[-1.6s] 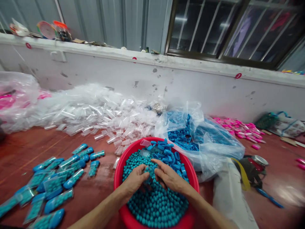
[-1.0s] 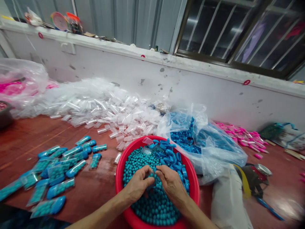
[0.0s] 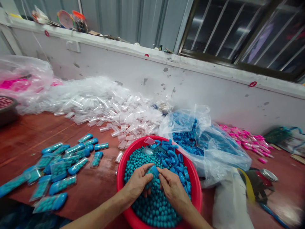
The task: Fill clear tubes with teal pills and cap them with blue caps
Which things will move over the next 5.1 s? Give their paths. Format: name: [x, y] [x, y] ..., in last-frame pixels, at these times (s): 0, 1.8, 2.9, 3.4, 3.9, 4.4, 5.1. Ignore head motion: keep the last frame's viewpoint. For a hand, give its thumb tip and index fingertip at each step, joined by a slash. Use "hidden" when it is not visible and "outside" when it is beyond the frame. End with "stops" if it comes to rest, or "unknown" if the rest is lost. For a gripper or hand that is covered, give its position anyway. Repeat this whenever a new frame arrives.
clear tube of teal pills: [150, 179] hidden [83, 174] stops
blue cap: [153, 171] hidden [91, 170] stops
clear tube of teal pills: hidden hidden [148, 170] [150, 169] [152, 169] [153, 173] [153, 171]
right hand: [158, 174]/[152, 176] [161, 166]/[160, 166] [159, 165]/[156, 164] [163, 162]/[158, 156] [160, 162]/[156, 163] [159, 167]/[155, 169] [150, 181]/[153, 156]

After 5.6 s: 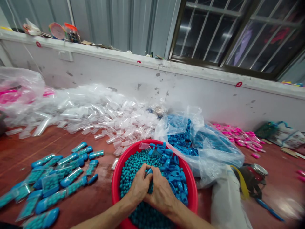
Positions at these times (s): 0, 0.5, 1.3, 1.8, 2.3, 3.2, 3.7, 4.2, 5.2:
clear tube of teal pills: [150, 183] [126, 178] [88, 170] [88, 170] [88, 170] [88, 170] [88, 170] [88, 170] hidden
blue cap: [149, 172] [124, 171] [79, 171] stops
clear tube of teal pills: hidden hidden hidden [148, 172] [147, 172] [147, 175] [147, 179] [147, 177] [105, 172]
blue cap: hidden hidden hidden hidden hidden [152, 168] [148, 171] [148, 170] [113, 170]
right hand: [141, 193]/[147, 168] [152, 174]/[150, 169] [152, 174]/[148, 163] [156, 171]/[154, 166] [156, 169]/[156, 164] [156, 167]/[150, 168] [154, 174]/[146, 172] [150, 171]/[149, 159] [152, 178]/[150, 164]

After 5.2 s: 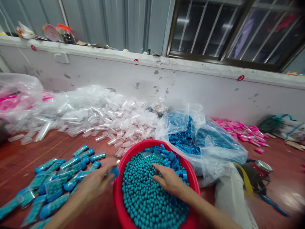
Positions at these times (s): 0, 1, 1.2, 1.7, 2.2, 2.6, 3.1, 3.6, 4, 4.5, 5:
clear tube of teal pills: [108, 174] [76, 188] stops
blue cap: [115, 172] [69, 185] stops
clear tube of teal pills: hidden [148, 191] [149, 188] [152, 180] [151, 181] [144, 180] [145, 180] stops
blue cap: hidden hidden hidden hidden hidden hidden [164, 165] [147, 174] [149, 172] [148, 173] [148, 175]
left hand: [115, 172]/[118, 164] [148, 194]/[149, 189] [160, 196]/[157, 190] [159, 177]/[158, 176] [154, 178]/[151, 177] [148, 172]/[146, 173] [148, 175]/[147, 175] [148, 174]/[148, 174] [148, 176]/[149, 171] stops
right hand: [153, 179]/[152, 165] [170, 184]/[175, 182] [168, 186]/[170, 179] [167, 171]/[164, 163] [165, 184]/[157, 170] [166, 178]/[161, 177] [160, 168]/[162, 167] [151, 180]/[144, 174] [152, 174]/[146, 171] [149, 177]/[148, 185] [153, 171]/[150, 164]

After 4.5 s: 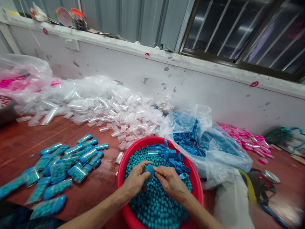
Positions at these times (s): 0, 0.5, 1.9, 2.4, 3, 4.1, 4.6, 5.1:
clear tube of teal pills: [147, 177] [148, 178] [102, 161] [108, 160] stops
blue cap: [150, 169] [150, 172] [109, 157] [112, 155] stops
clear tube of teal pills: [153, 153] [153, 153] [153, 153] [154, 152] hidden [155, 177] [152, 179] [154, 175]
blue cap: hidden hidden hidden hidden [167, 172] [160, 168] [155, 171] [157, 168]
left hand: [152, 173]/[152, 165] [154, 172]/[153, 167] [112, 160]/[114, 150] [154, 155]/[158, 153] [164, 172]/[162, 171] [161, 174]/[159, 168] [156, 172]/[155, 168] [158, 172]/[156, 162]
right hand: [154, 173]/[152, 181] [158, 167]/[155, 160] [159, 174]/[155, 167] [168, 176]/[164, 170] [169, 175]/[168, 175] [162, 172]/[159, 178] [160, 174]/[153, 178] [157, 174]/[155, 161]

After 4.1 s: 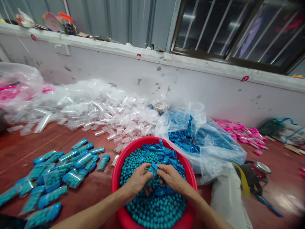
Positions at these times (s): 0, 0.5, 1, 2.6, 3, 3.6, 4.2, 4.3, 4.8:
bunch of capped tubes of teal pills: [56, 174] [56, 174] [56, 174] [61, 175] [39, 187] [65, 164] [68, 169] [67, 172] [59, 179]
left hand: [155, 173]/[154, 168] [150, 171]/[150, 167] [152, 171]/[150, 161] [107, 163]/[110, 156] [73, 204]/[83, 187] [52, 154]/[46, 151] [74, 155]/[77, 149] [70, 160]/[74, 153] [60, 173]/[65, 164]
right hand: [156, 171]/[153, 177] [154, 173]/[146, 177] [151, 174]/[149, 161] unknown

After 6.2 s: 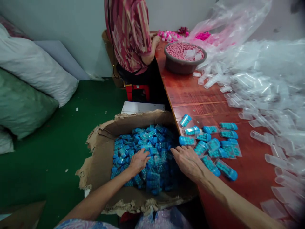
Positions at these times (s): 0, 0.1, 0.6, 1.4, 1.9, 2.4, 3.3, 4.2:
blue-capped tube of teal pills: hidden [150, 155] [158, 161] [170, 167] [171, 164] [170, 160] [171, 163] [192, 158]
left hand: [149, 158]/[150, 155] [151, 158]/[152, 157] [163, 164]/[161, 168] [167, 170]/[169, 165] [172, 165]/[172, 162] [179, 159]/[176, 158] [177, 162]/[176, 156] [202, 184]/[210, 172]
right hand: [176, 155]/[173, 155] [174, 157]/[170, 158] [162, 165]/[158, 165] [172, 163]/[166, 160] [171, 176]/[170, 158] [175, 169]/[167, 154] [168, 178]/[169, 152] [235, 134]/[232, 127]

